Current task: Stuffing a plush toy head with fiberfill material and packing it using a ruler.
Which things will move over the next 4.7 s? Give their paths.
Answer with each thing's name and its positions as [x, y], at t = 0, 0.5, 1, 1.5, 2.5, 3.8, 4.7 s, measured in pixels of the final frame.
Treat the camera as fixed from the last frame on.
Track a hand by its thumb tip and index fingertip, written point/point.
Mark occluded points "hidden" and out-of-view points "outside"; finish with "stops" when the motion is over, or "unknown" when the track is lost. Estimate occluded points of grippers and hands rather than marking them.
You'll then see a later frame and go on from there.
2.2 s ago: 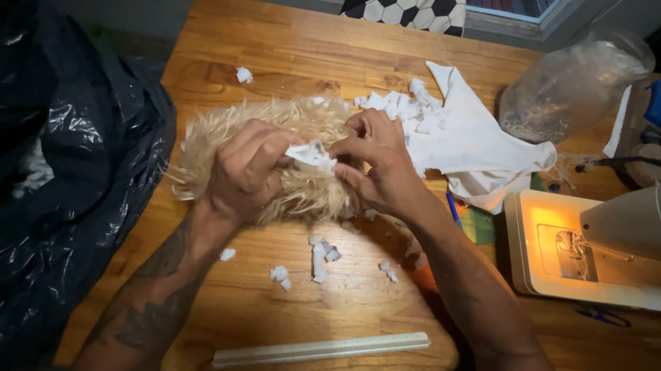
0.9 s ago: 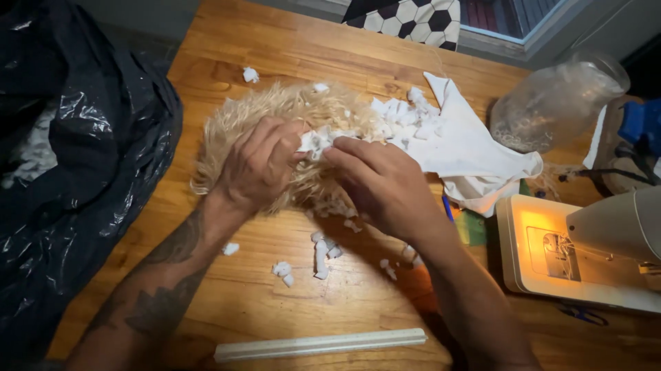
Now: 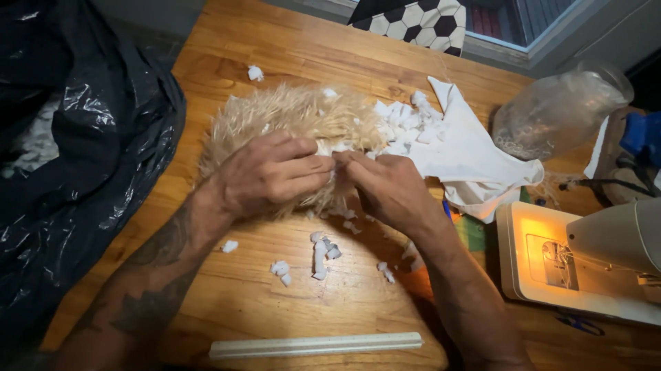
tan furry plush toy head: [289, 142] [286, 144] [286, 149] [284, 150] [284, 155] [292, 147] [294, 134]
left hand: [325, 177]/[325, 173] [315, 158]/[312, 165] [318, 165]/[314, 170] [314, 164]/[317, 171] [315, 162]/[316, 165] [322, 171]/[319, 171] [307, 164]/[313, 163]
right hand: [352, 171]/[353, 176] [351, 174]/[353, 187] [349, 183]/[339, 179] [345, 148]/[345, 148] [357, 183]/[359, 179] [351, 192]/[343, 178] [354, 350]/[336, 313]

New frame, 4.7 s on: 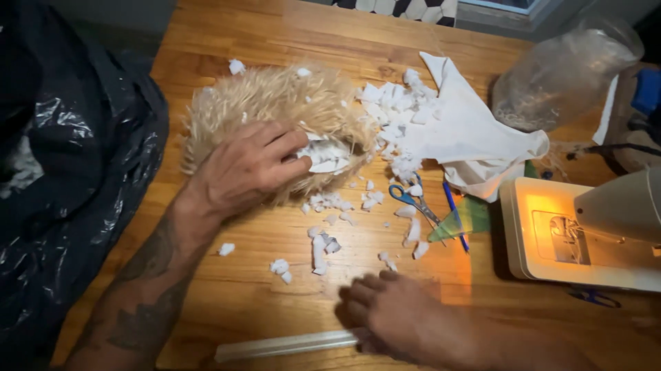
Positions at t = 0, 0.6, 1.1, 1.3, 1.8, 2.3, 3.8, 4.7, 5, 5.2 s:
tan furry plush toy head: [277, 129] [275, 138] [275, 141] [306, 149] [295, 141] [279, 119] [286, 154] [295, 144] [292, 148] [296, 152]
long white ruler: [315, 342] [403, 249] [379, 223] [384, 223] [398, 222] [367, 192] [392, 198] [388, 215] stops
left hand: [294, 158]/[300, 157] [300, 159]/[289, 130] [322, 174]/[322, 163] [357, 190]/[356, 171] [324, 148]/[330, 114] [344, 162]/[330, 155] [325, 128]/[339, 128] [304, 153]/[305, 142] [328, 182]/[306, 169] [352, 201]/[331, 192]
right hand: [359, 342]/[339, 306] [455, 303]/[438, 267] [399, 260]/[384, 219] [372, 228]/[361, 207] [457, 295]/[434, 241] [381, 218]/[363, 178] [422, 247]/[399, 206] [424, 246]/[399, 215] [435, 239]/[399, 216] [376, 232]/[364, 223]

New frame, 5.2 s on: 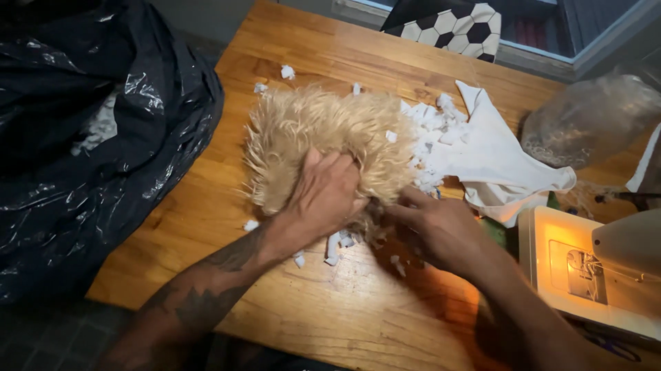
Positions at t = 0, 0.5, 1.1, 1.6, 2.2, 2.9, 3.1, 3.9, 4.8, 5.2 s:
tan furry plush toy head: [328, 147] [318, 142] [323, 138] [319, 138] [325, 153] [310, 160] [307, 169] [288, 122] [287, 121] [281, 134]
long white ruler: [407, 208] [412, 215] [390, 209] [389, 248] [408, 194] [404, 182] [384, 188] [342, 320] stops
pile of white stuffing scraps: [435, 132] [435, 132] [435, 132] [435, 132] [435, 132] [435, 132] [435, 132] [435, 132] [435, 132] [420, 138]
left hand: [372, 200]/[355, 188] [323, 178]/[317, 155] [314, 147]/[311, 141] [352, 132]/[359, 141] [371, 143]/[392, 128] [347, 147]/[367, 140] [359, 151]/[385, 143] [293, 90]/[324, 72] [285, 90]/[315, 74] [269, 113]/[311, 102]
right hand: [391, 230]/[381, 220] [466, 257]/[418, 224] [431, 255]/[401, 217] [421, 322]/[407, 270] [425, 211]/[411, 184] [438, 211]/[413, 187] [419, 209]/[395, 196] [382, 344]/[363, 326] [314, 232]/[315, 231] [429, 100]/[459, 88]

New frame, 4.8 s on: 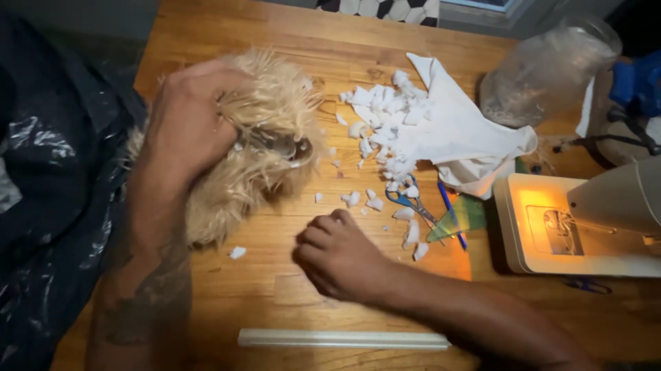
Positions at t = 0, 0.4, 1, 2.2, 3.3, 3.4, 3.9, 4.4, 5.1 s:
tan furry plush toy head: [238, 144] [233, 160] [228, 159] [236, 157] [272, 152] [274, 152] [275, 158] [272, 182] [259, 198]
pile of white stuffing scraps: [387, 118] [383, 124] [363, 225] [343, 262] stops
left hand: [226, 109]/[258, 84] [213, 139]/[260, 116] [254, 116]/[255, 127] [275, 133]/[276, 124] [232, 101]/[250, 104] [245, 112]/[250, 111] [245, 119]/[236, 127] [259, 119]/[267, 125] [268, 168]/[263, 120]
right hand: [297, 260]/[298, 258] [384, 81]/[411, 62] [325, 228]/[309, 222] [312, 151]/[304, 129] [314, 153]/[318, 161] [320, 140]/[323, 152] [319, 120]/[294, 116] [302, 145]/[304, 151] [320, 172]/[318, 167]

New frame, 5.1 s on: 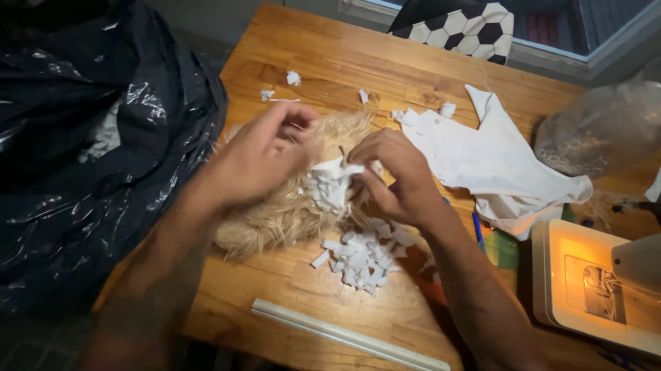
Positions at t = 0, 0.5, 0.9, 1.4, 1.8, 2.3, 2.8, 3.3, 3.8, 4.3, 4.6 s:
tan furry plush toy head: [294, 183] [293, 159] [289, 152] [265, 162] [277, 159] [281, 163] [277, 162] [288, 159] [277, 149] [276, 138] [282, 141]
pile of white stuffing scraps: [364, 257] [364, 257] [364, 257] [364, 257] [364, 257] [364, 257] [364, 257] [364, 257] [364, 257] [341, 263] [354, 279]
left hand: [308, 160]/[312, 119] [248, 190]/[245, 171] [214, 157]/[220, 102] [320, 197]/[325, 180] [326, 185]/[316, 179] [318, 193]/[316, 193] [331, 184]/[327, 190] [350, 203]/[336, 188] [332, 191]/[324, 167] [327, 162]/[336, 150] [328, 187]/[340, 168]
right hand: [352, 171]/[351, 166] [403, 140]/[408, 140] [377, 158]/[382, 156] [372, 168]/[376, 168] [386, 163]/[393, 166] [350, 166]/[350, 154] [361, 148]/[363, 143] [366, 197]/[380, 185] [345, 192]/[354, 178] [320, 301]/[306, 270] [327, 274]/[334, 277]

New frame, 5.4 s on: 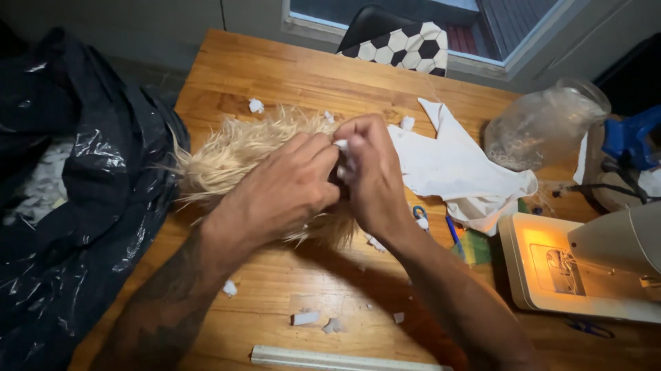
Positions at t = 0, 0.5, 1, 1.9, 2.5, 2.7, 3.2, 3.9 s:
tan furry plush toy head: [266, 170] [273, 175] [276, 177] [289, 183] [296, 187] [297, 186] [293, 186] [301, 191]
pile of white stuffing scraps: [346, 153] [354, 179] [352, 175] [370, 200] [364, 207] [368, 211] [345, 200] [355, 202]
left hand: [328, 191]/[317, 197] [342, 194]/[327, 196] [339, 198]/[330, 196] [345, 214]/[339, 209] [356, 206]/[354, 205] [354, 211]/[369, 205] [357, 213]/[339, 210] [358, 224]/[337, 221]
right hand: [355, 136]/[339, 139] [356, 184]/[349, 184] [358, 178]/[355, 191] [386, 222]/[366, 198] [385, 208]/[373, 200] [373, 207]/[382, 206] [372, 233]/[349, 201] [405, 234]/[395, 232]

